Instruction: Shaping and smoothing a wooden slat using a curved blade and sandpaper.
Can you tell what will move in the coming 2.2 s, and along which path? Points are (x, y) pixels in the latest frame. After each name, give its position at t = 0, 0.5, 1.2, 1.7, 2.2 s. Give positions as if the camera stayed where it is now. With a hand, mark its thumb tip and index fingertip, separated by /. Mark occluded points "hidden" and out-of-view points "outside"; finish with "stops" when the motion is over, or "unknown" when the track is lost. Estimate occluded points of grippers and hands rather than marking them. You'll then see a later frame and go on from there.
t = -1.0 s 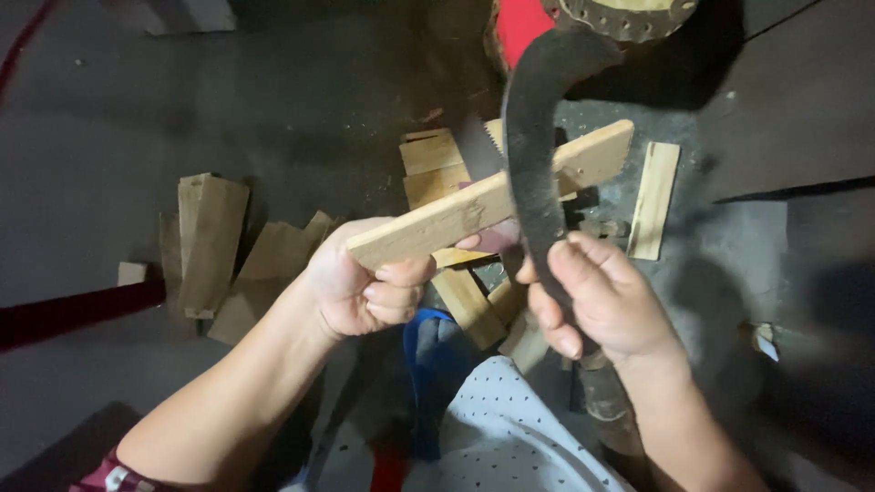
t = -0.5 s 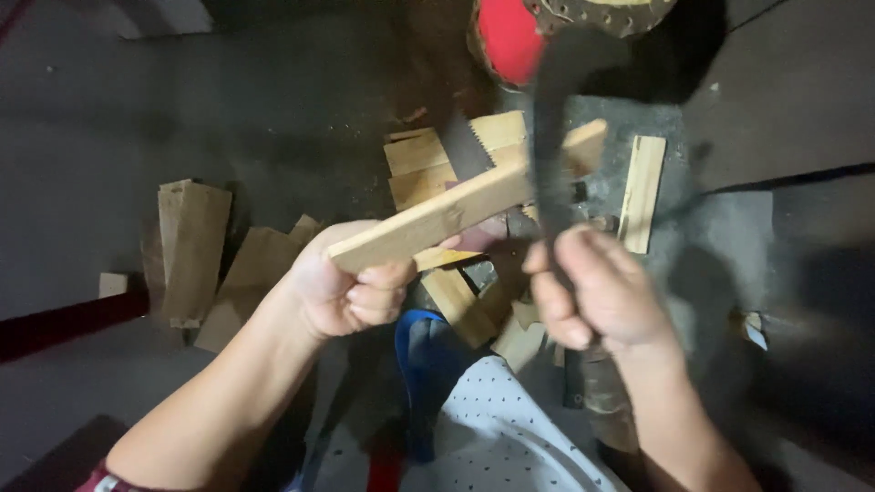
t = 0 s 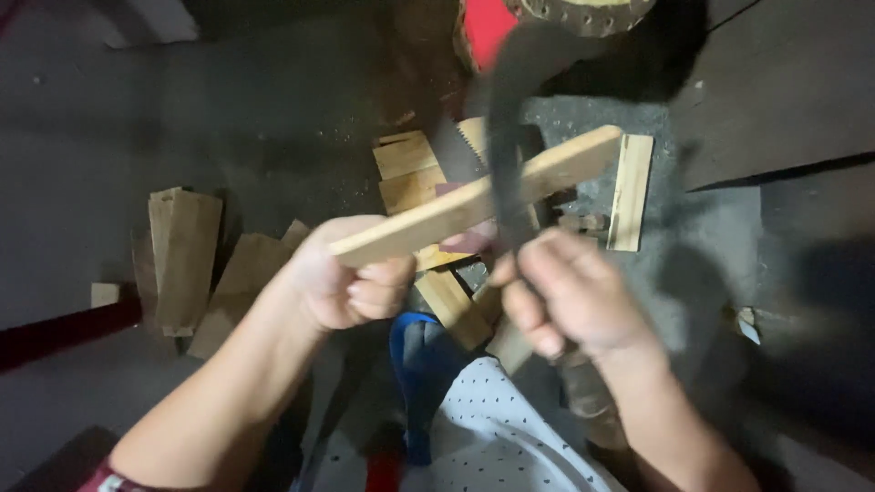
light wooden slat: (476, 201) (482, 175) (486, 198) (430, 221) (443, 184)
curved dark blade with handle: (521, 235) (546, 225) (511, 233) (561, 228) (621, 229)
left hand: (386, 211)/(360, 257) (413, 199)/(435, 204) (403, 206)/(434, 200) (355, 226)/(391, 216) (350, 210)/(382, 187)
right hand: (537, 241)/(506, 273) (557, 232)/(529, 252) (525, 239)/(500, 268) (569, 231)/(540, 255) (639, 233)/(602, 250)

